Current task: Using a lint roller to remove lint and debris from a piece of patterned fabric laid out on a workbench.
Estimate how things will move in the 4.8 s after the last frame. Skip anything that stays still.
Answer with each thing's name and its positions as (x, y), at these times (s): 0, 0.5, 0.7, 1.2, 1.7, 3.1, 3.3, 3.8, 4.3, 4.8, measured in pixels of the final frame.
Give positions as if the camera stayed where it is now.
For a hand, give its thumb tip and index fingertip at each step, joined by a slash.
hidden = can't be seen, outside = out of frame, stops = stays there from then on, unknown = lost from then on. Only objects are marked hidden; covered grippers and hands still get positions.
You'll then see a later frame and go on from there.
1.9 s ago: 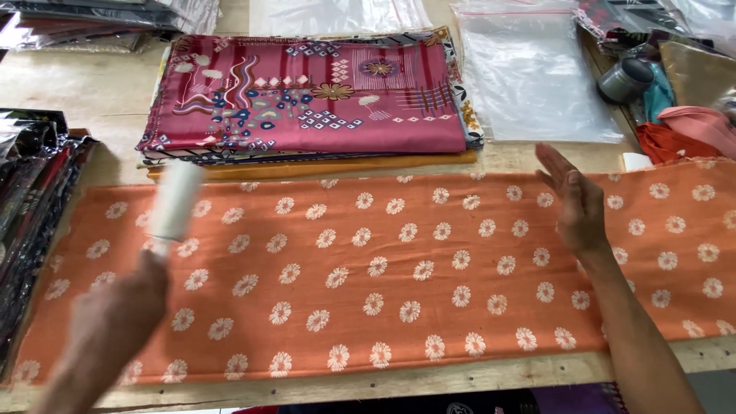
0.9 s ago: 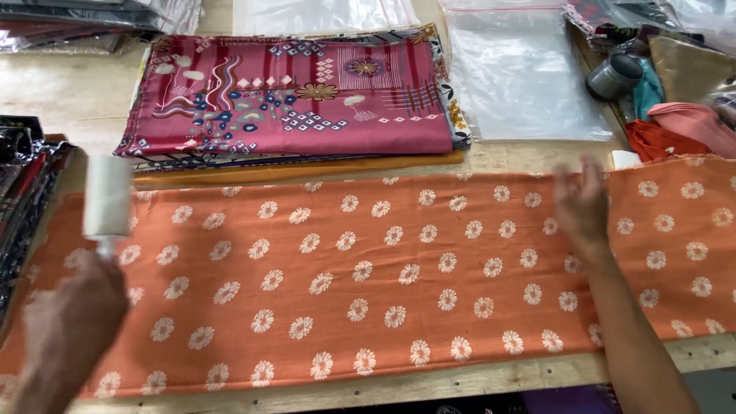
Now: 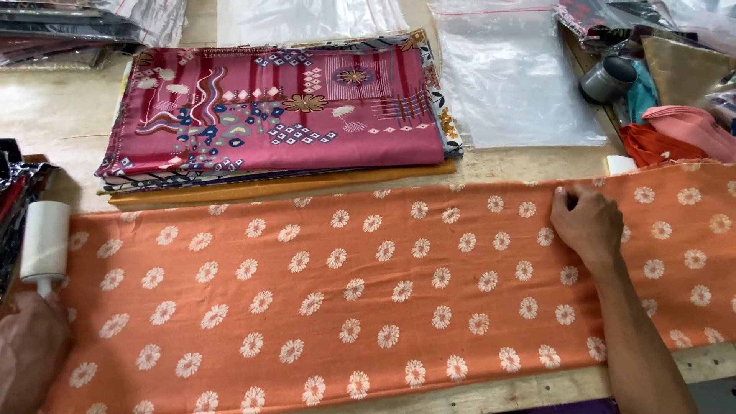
white lint roller: (45, 253) (232, 271) (207, 264) (48, 262) (241, 314) (28, 349) (4, 361) (286, 260) (368, 241) (402, 230)
left hand: (53, 294)/(32, 313) (216, 327)/(193, 339) (204, 318)/(178, 331) (49, 307)/(36, 330) (232, 368)/(204, 389) (38, 402)/outside (8, 408)/(7, 411) (293, 319)/(324, 294) (333, 276)/(347, 235) (293, 242)/(292, 197)
right hand: (561, 191)/(571, 218) (561, 192)/(567, 214) (561, 191)/(565, 212) (559, 191)/(565, 214) (560, 188)/(567, 213) (560, 185)/(562, 210) (559, 186)/(563, 198) (323, 365)/(322, 307) (367, 307)/(377, 308) (413, 287)/(429, 273)

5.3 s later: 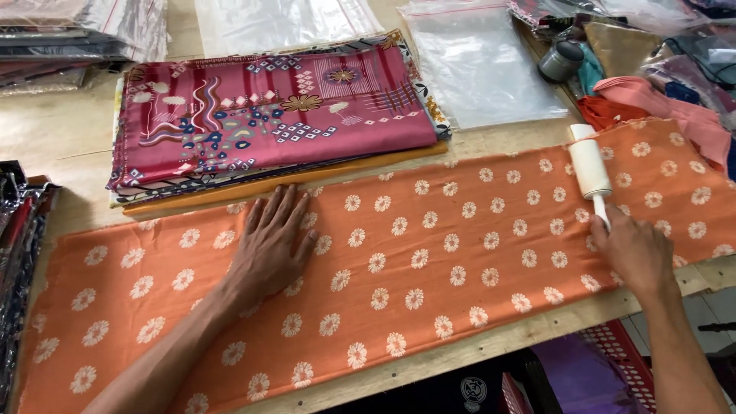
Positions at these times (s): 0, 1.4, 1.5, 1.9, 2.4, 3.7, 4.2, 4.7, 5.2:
white lint roller: (592, 178) (474, 237) (424, 281) (540, 214) (544, 221) (432, 312) (619, 224) (437, 341) (613, 257)
left hand: (314, 233)/(307, 193) (360, 285)/(352, 225) (363, 291)/(353, 226) (364, 293)/(363, 231) (364, 296)/(363, 232) (351, 279)/(350, 220) (350, 277)/(351, 220) (378, 351)/(383, 257) (379, 366)/(386, 262)
right hand: (594, 220)/(601, 218) (502, 301)/(506, 274) (466, 335)/(461, 299) (557, 265)/(561, 278) (559, 284)/(564, 252) (475, 363)/(468, 328) (625, 275)/(632, 252) (483, 379)/(481, 377) (621, 311)/(625, 286)

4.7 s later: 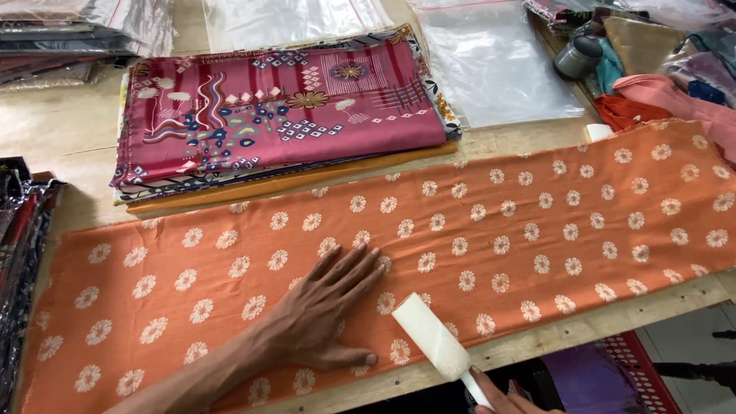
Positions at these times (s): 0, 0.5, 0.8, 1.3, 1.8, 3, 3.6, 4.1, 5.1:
white lint roller: (440, 347) (626, 265) (617, 253) (428, 273) (641, 206) (609, 178) (416, 225) (617, 178) (581, 185)
left hand: (378, 362)/(385, 264) (379, 377)/(388, 269) (378, 379)/(400, 288) (329, 255)/(329, 210) (333, 259)/(329, 208) (314, 243)/(309, 195) (307, 241)/(305, 197) (308, 240)/(305, 197) (336, 275)/(342, 223)
right hand: (486, 388)/(485, 386) (634, 322)/(638, 295) (614, 316)/(624, 284) (492, 329)/(462, 308) (640, 249)/(645, 247) (606, 222)/(613, 211) (457, 276)/(453, 258) (620, 217)/(624, 220) (590, 233)/(592, 224)

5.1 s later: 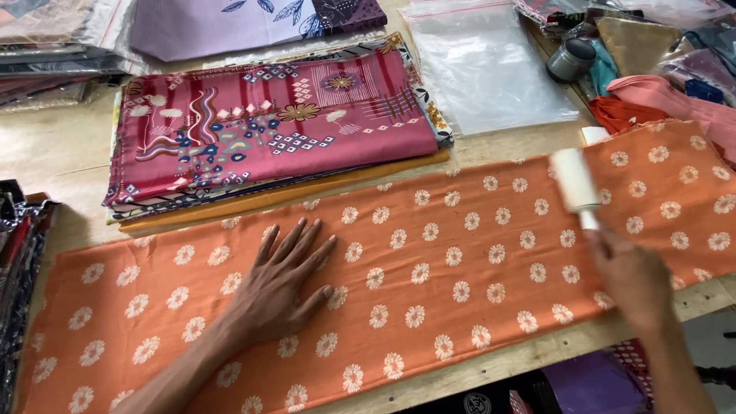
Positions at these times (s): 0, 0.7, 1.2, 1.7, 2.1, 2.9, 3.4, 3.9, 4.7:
white lint roller: (578, 191) (384, 315) (589, 201) (429, 274) (483, 234) (437, 289) (633, 219) (420, 306) (456, 285)
left hand: (330, 290)/(336, 237) (318, 271)/(322, 228) (322, 274)/(321, 227) (321, 274)/(321, 229) (325, 277)/(323, 233) (376, 291)/(378, 238) (374, 290)/(379, 239) (362, 268)/(353, 222) (372, 287)/(366, 229)
right hand: (589, 240)/(591, 230) (442, 359)/(431, 328) (597, 249)/(600, 231) (472, 338)/(472, 313) (507, 291)/(510, 287) (476, 345)/(484, 323) (627, 267)/(635, 250) (460, 361)/(463, 327) (497, 355)/(498, 337)

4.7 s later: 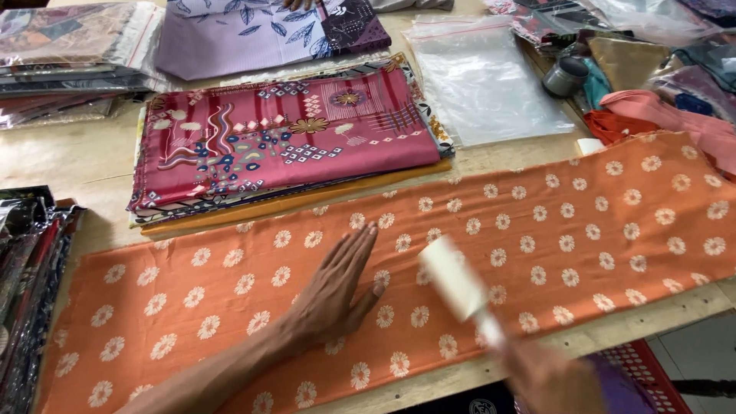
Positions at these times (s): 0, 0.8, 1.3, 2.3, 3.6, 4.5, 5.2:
white lint roller: (461, 289) (623, 247) (544, 285) (488, 335) (578, 237) (490, 214) (440, 226)
left hand: (381, 285)/(375, 231) (402, 325)/(410, 265) (465, 321)/(475, 265) (455, 309)/(461, 254) (367, 251)/(362, 209) (349, 247)/(341, 208) (343, 244)/(336, 207)
right hand: (503, 356)/(503, 339) (638, 308)/(644, 280) (572, 347)/(573, 315) (534, 388)/(529, 366) (598, 297)/(604, 282) (515, 253)/(519, 259) (476, 278)/(481, 276)

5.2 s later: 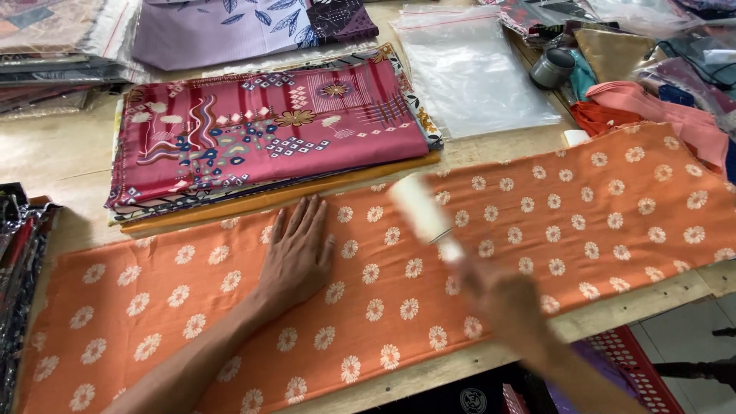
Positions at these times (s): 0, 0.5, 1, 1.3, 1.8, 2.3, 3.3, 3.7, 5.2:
white lint roller: (428, 219) (521, 178) (499, 194) (391, 286) (602, 186) (397, 282) (489, 253) (470, 284) (669, 260)
left hand: (330, 238)/(324, 200) (328, 238)/(323, 199) (329, 239)/(322, 200) (331, 239)/(323, 200) (332, 239)/(323, 200) (372, 289)/(374, 230) (375, 290)/(379, 238) (389, 306)/(397, 252) (397, 345)/(406, 266)
right hand: (463, 270)/(469, 268) (538, 219)/(539, 216) (522, 250)/(528, 258) (438, 332)/(433, 302) (613, 225)/(617, 218) (436, 340)/(429, 308) (527, 315)/(530, 312) (507, 345)/(508, 322) (675, 312)/(684, 295)

